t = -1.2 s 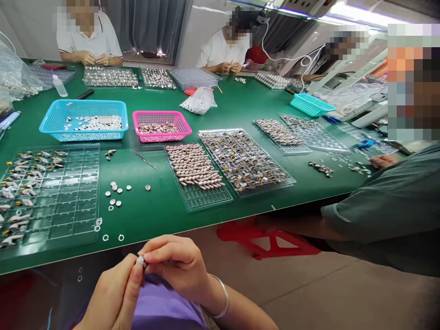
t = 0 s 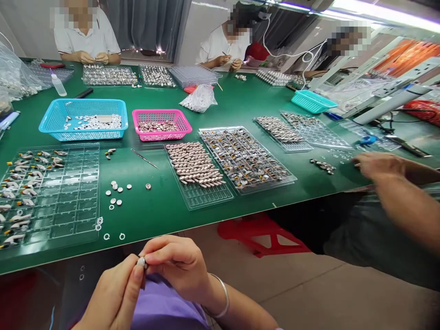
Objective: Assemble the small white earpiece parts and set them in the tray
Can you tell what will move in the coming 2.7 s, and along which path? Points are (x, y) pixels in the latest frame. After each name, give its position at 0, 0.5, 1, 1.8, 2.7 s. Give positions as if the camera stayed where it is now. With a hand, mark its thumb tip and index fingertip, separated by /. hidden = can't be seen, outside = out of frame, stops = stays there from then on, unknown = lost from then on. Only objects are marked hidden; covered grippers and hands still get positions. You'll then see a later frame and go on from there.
white earpiece with yellow tab: (142, 262) (142, 262) (144, 263) (155, 275) (147, 260)
left hand: (143, 271)/(147, 293) (144, 270)/(145, 295) (142, 269)/(147, 290) (161, 272)/(152, 309) (148, 261)/(148, 292)
right hand: (148, 266)/(145, 269) (147, 268)/(145, 267) (148, 264)/(145, 269) (160, 278)/(162, 284) (148, 268)/(151, 259)

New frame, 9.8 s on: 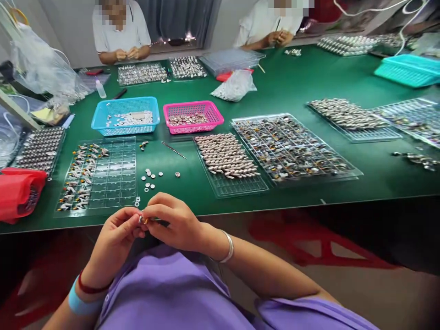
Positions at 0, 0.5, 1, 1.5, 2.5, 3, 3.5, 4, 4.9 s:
white earpiece with yellow tab: (144, 220) (151, 227) (156, 234) (158, 238) (185, 192) (169, 214) (166, 230) (167, 225) (168, 226)
small white disc: (153, 186) (153, 186) (153, 186) (153, 186) (153, 186) (154, 197) (156, 210) (158, 226) (161, 226)
left hand: (141, 217)/(141, 217) (148, 231)/(144, 229) (153, 238)/(151, 241) (147, 239)/(154, 248) (148, 187)/(151, 188) (161, 200)/(164, 202) (159, 223)/(151, 213) (157, 231)/(159, 224) (160, 234)/(160, 225)
right hand: (147, 220)/(143, 224) (154, 230)/(152, 232) (154, 242)/(157, 241) (156, 248)/(160, 243) (184, 194)/(187, 196) (172, 215)/(172, 218) (168, 230)/(165, 232) (169, 227)/(170, 228) (166, 229)/(169, 230)

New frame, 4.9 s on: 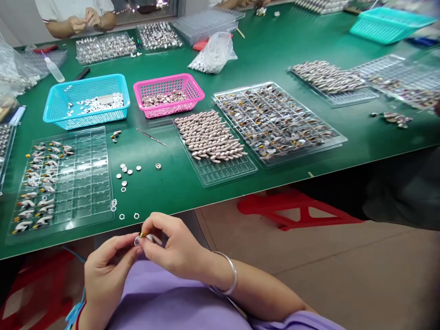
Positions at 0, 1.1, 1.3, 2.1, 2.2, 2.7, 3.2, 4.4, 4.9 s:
white earpiece with yellow tab: (147, 238) (149, 244) (150, 244) (149, 245) (148, 246) (149, 254) (151, 252) (164, 204) (188, 186)
small white disc: (137, 240) (140, 246) (140, 247) (140, 249) (140, 250) (142, 259) (145, 259) hidden hidden
round metallic cap: (158, 166) (158, 166) (158, 166) (158, 166) (158, 166) (158, 166) (158, 166) (158, 166) (156, 186)
left hand: (140, 248)/(138, 238) (138, 253)/(135, 247) (139, 253)/(136, 248) (136, 257)/(120, 237) (136, 257)/(120, 242) (131, 269)/(124, 269) (129, 271)/(136, 280) (150, 195)/(149, 195) (160, 172)/(162, 173)
right hand: (143, 244)/(148, 244) (146, 252)/(150, 249) (146, 253)/(150, 251) (146, 254)/(150, 251) (145, 254)/(148, 250) (138, 274)/(148, 253) (141, 267)/(151, 251) (163, 206)/(163, 207) (183, 187)/(182, 187)

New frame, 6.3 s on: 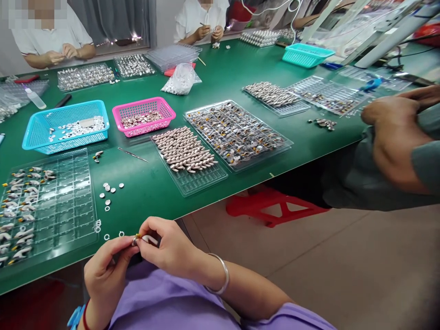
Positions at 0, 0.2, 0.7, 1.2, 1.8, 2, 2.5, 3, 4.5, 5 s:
white earpiece with yellow tab: (144, 238) (145, 239) (145, 241) (144, 240) (142, 246) (144, 250) (146, 254) (146, 254) (143, 250) (146, 254)
left hand: (132, 248)/(131, 243) (133, 248)/(134, 240) (132, 250)/(132, 245) (131, 251)/(133, 247) (133, 257)/(138, 253) (136, 261)/(140, 257) (147, 260)/(146, 251) (147, 259)/(145, 251) (136, 258)/(137, 251) (138, 261)/(142, 256)
right hand: (139, 245)/(142, 245) (139, 246)/(144, 245) (137, 248)/(142, 246) (138, 247)/(140, 247) (137, 256)/(136, 250) (139, 262)/(139, 257) (151, 258)/(140, 257) (151, 256)/(140, 261) (142, 254)/(141, 257) (142, 262)/(140, 259)

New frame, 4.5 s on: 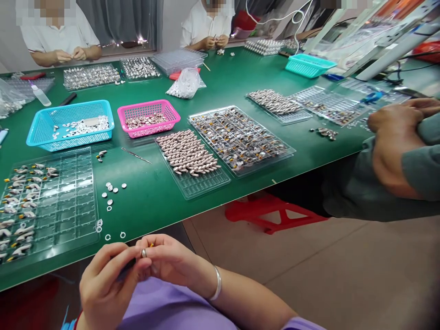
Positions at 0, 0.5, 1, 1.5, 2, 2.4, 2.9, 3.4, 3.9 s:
white earpiece with yellow tab: (146, 251) (149, 255) (151, 256) (147, 256) (142, 247) (142, 248) (141, 247) (146, 250) (148, 261)
round metallic cap: hidden hidden hidden (137, 251) (133, 245) (137, 238) (139, 240) hidden hidden
left hand: (138, 259)/(141, 252) (141, 262)/(145, 257) (149, 259)/(149, 252) (140, 258)/(139, 255) (134, 253)/(136, 242) (138, 253)/(142, 242) (134, 256)/(133, 251) (138, 255)/(139, 254) (138, 255)/(142, 253)
right hand: (146, 255)/(144, 258) (146, 264)/(142, 261) (155, 260)/(146, 260) (155, 255)/(139, 252) (140, 264)/(141, 246) (139, 256)/(140, 247) (137, 256)/(145, 243) (139, 256)/(146, 246) (142, 255)/(152, 264)

